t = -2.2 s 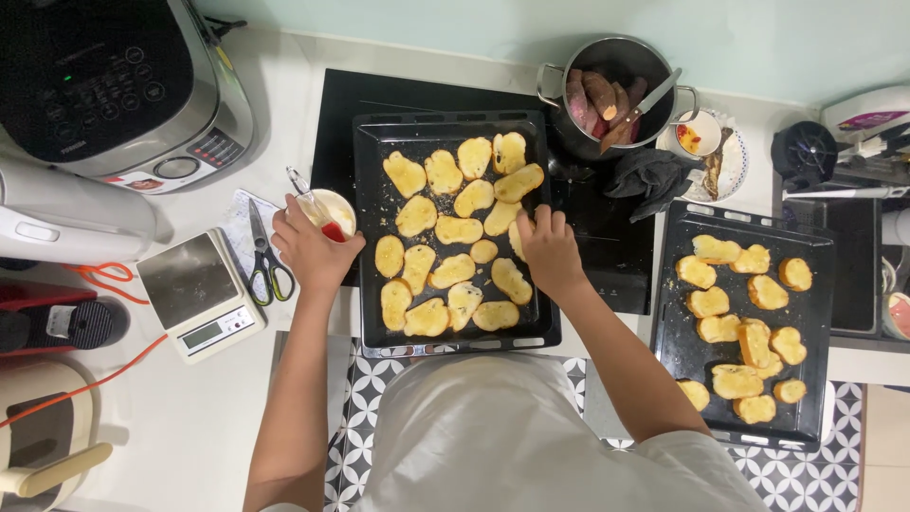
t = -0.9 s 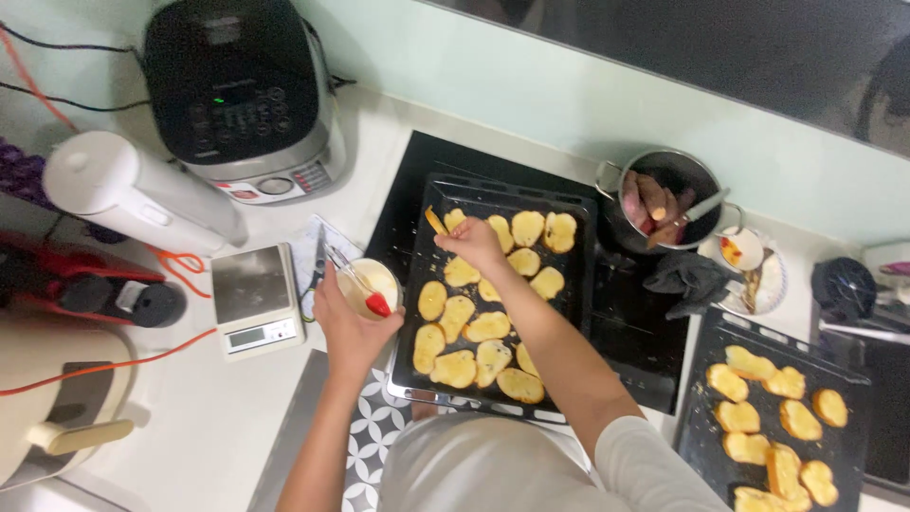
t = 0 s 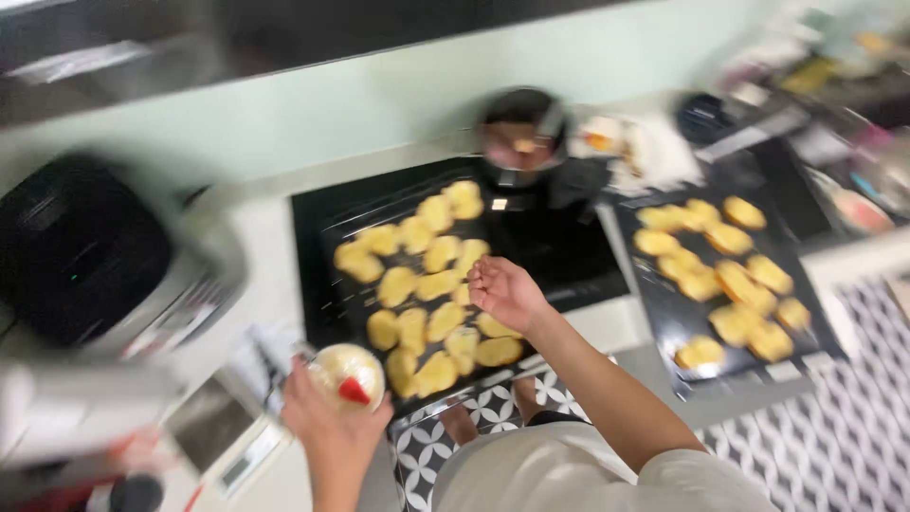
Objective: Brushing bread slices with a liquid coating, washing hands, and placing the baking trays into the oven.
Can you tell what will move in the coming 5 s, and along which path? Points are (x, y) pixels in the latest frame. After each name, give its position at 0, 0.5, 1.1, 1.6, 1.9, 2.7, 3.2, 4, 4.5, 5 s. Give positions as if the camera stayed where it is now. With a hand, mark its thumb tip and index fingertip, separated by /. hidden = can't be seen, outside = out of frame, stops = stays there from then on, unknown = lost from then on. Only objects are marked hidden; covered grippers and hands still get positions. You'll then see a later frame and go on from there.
small white cup of butter coating: (346, 380) (777, 418) outside outside outside hidden hidden hidden hidden hidden
red silicone basting brush: (336, 375) (694, 388) outside outside hidden hidden hidden hidden hidden hidden
left hand: (388, 399)/(297, 360) (688, 434)/(664, 344) outside outside outside (902, 166)/(896, 132) outside outside outside outside
right hand: (486, 261)/(483, 267) (896, 419)/(886, 419) outside outside outside outside (877, 162)/(874, 168) outside outside outside

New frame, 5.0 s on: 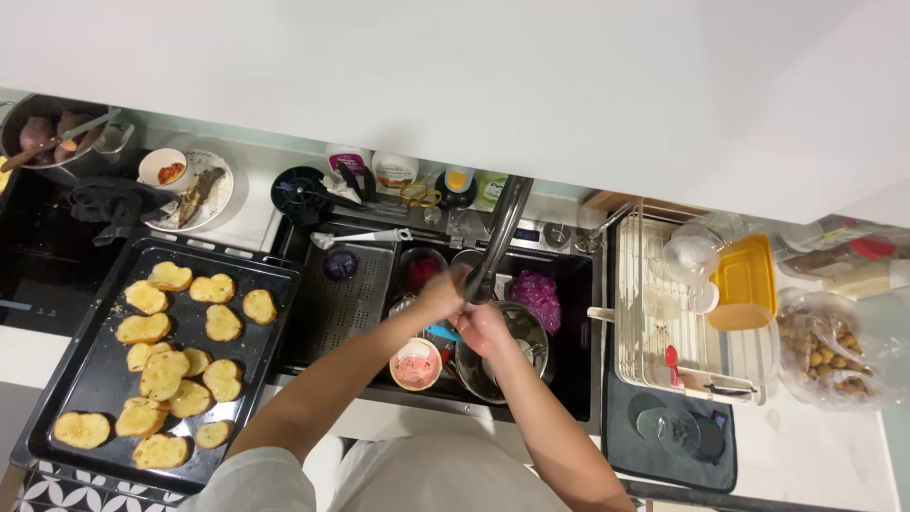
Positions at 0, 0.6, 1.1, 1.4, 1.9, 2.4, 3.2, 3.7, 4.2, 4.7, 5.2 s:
left hand: (479, 289)/(473, 275) (463, 316)/(474, 312) (458, 318)/(470, 311) (474, 325)/(483, 328) (517, 275)/(529, 273) (586, 309)/(565, 272) (553, 298)/(554, 285) (557, 337)/(536, 328) (556, 271)/(555, 285) (550, 309)/(539, 304) (514, 338)/(524, 316)
right hand: (461, 283)/(453, 278) (580, 108)/(560, 108) (565, 101)/(545, 109) (565, 107)/(545, 116) (533, 274)/(525, 259) (585, 295)/(554, 264) (556, 291)/(539, 282) (543, 317)/(531, 314) (564, 291)/(534, 283) (564, 295)/(532, 283) (489, 307)/(480, 309)

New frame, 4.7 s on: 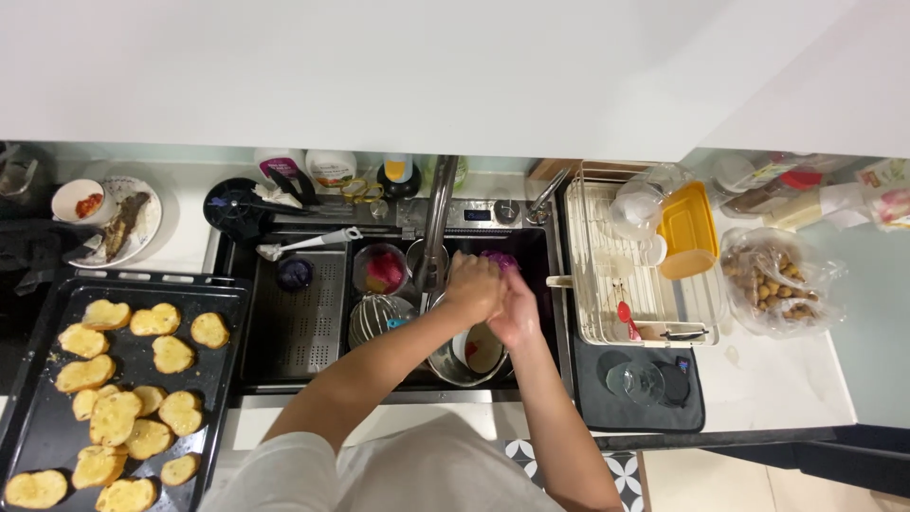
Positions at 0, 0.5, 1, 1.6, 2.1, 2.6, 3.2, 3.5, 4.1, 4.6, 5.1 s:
left hand: (504, 286)/(494, 283) (473, 320)/(480, 297) (452, 263)/(412, 242) (448, 258)/(419, 241) (452, 262)/(415, 238) (423, 271)/(419, 260) (434, 315)/(448, 279) (444, 318)/(443, 294) (439, 249)/(441, 269) (448, 266)/(431, 261) (440, 278)/(440, 267)
right hand: (515, 270)/(484, 263) (445, 295)/(436, 298) (457, 257)/(416, 247) (437, 249)/(409, 237) (452, 245)/(409, 235) (421, 255)/(404, 261) (422, 289)/(418, 288) (432, 267)/(430, 273) (436, 255)/(408, 254) (439, 253)/(412, 254) (423, 264)/(409, 275)

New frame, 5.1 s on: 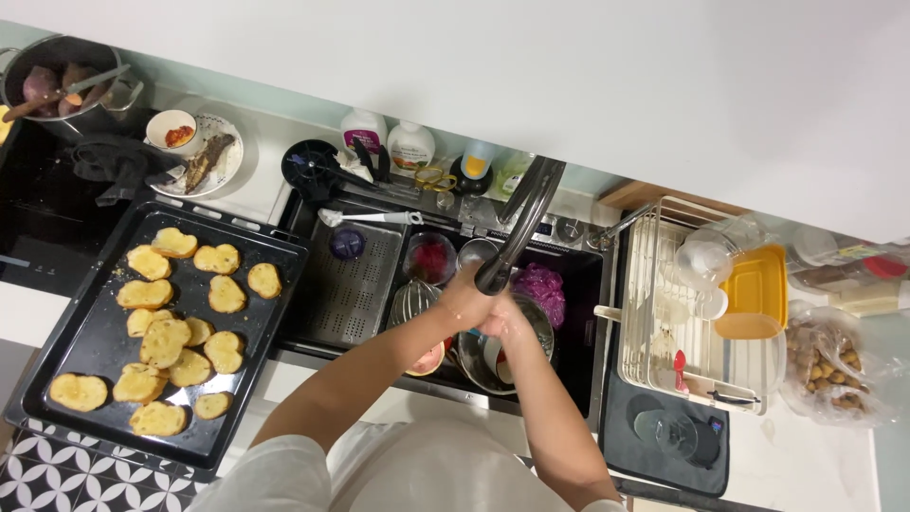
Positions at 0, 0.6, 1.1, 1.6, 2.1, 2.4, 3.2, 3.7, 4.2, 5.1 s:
dark grey cloth: (117, 165) (117, 165) (117, 165) (117, 165) (117, 165) (117, 165) (117, 165) (141, 160) (128, 147) (402, 371)
buttered bread slice: (164, 343) (164, 343) (164, 343) (164, 343) (164, 343) (164, 343) (164, 343) (164, 343) (164, 343) (111, 316)
left hand: (499, 293)/(500, 282) (472, 326)/(483, 312) (467, 274)/(469, 270) (462, 218)/(462, 221) (443, 277)/(439, 269) (469, 291)/(459, 288) (426, 361)/(427, 334) (155, 175)/(135, 144) (196, 220)/(201, 197) (142, 333)/(94, 320)
right hand: (481, 273)/(464, 281) (464, 312)/(458, 308) (477, 279)/(472, 280) (522, 286)/(513, 273) (552, 270)/(544, 265) (568, 275)/(562, 259) (556, 305)/(553, 289) (505, 429)/(505, 409) (417, 351)/(414, 335) (459, 345)/(426, 337)

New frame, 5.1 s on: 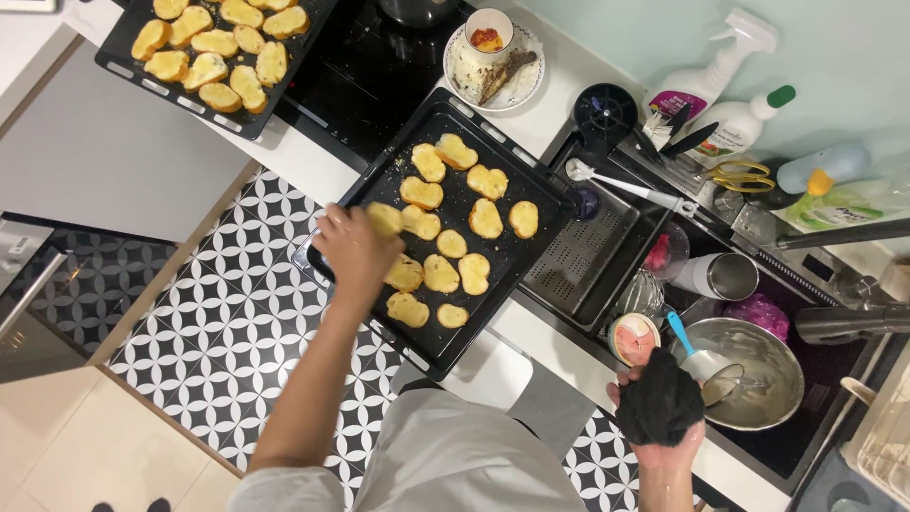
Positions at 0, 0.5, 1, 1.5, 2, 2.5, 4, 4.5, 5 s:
black baking tray with about fourteen bread slices: (441, 235) (441, 235) (441, 235) (441, 235) (441, 235) (441, 235) (441, 235) (441, 235) (445, 278)
dark grey cloth: (660, 400) (655, 401) (638, 390) (669, 375) (681, 385) (650, 427) (618, 411) (599, 388) (571, 388)
buttered bread slice: (381, 220) (364, 219) (361, 275) stops
buttered bread slice: (404, 273) (404, 273) (404, 273) (404, 273) (404, 273) (401, 302) (399, 301) (389, 325) (389, 325)
left hand: (396, 244)/(366, 219) (393, 222)/(394, 206) (504, 306)/(506, 292) (660, 386)/(677, 354) (699, 415)/(693, 354) (418, 311)/(392, 278) (394, 292)/(403, 274) (579, 410)/(575, 375) (425, 376)/(419, 351)
right hand: (702, 386)/(660, 359) (691, 387)/(655, 364) (673, 372)/(650, 340) (704, 347)/(668, 316) (688, 367)/(656, 336) (690, 409)/(638, 383) (654, 387)/(628, 370) (598, 348)/(596, 337) (543, 398)/(548, 360)

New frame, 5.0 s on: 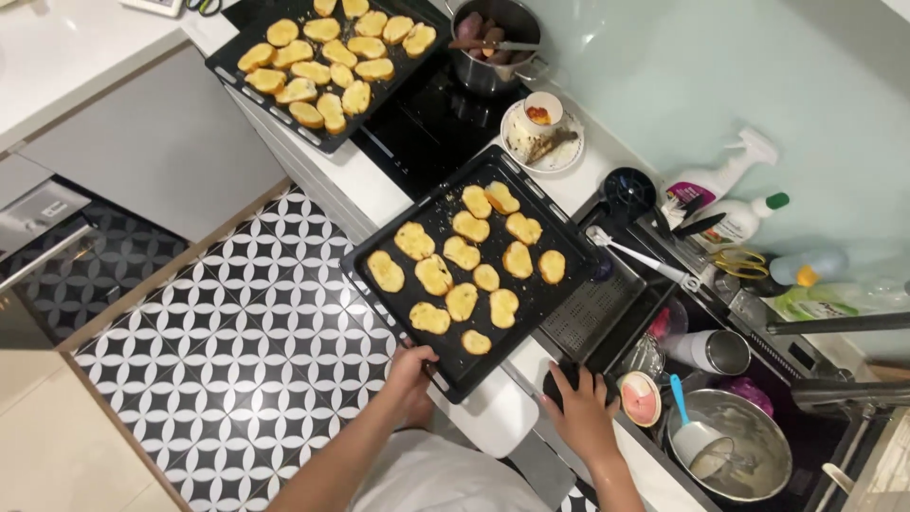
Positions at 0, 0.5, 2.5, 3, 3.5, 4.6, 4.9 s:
black baking tray with about fourteen bread slices: (469, 270) (427, 326) hidden (170, 272) (154, 254) (155, 233) (157, 220)
glass oven door: (78, 270) (78, 270) (256, 198) (203, 292) stops
buttered bread slice: (414, 240) (365, 288) hidden (87, 267) (76, 251) (80, 214) (82, 199)
buttered bread slice: (434, 274) (383, 331) hidden (104, 274) (82, 266) (75, 230) (75, 215)
left hand: (434, 352)/(431, 331) (378, 420)/(375, 397) unknown
right hand: (541, 396)/(552, 361) (476, 269)/(492, 233) (234, 244)/(225, 237) (258, 254)/(257, 259) (220, 206)/(219, 219) (230, 217)/(224, 229) (229, 212)/(221, 220)

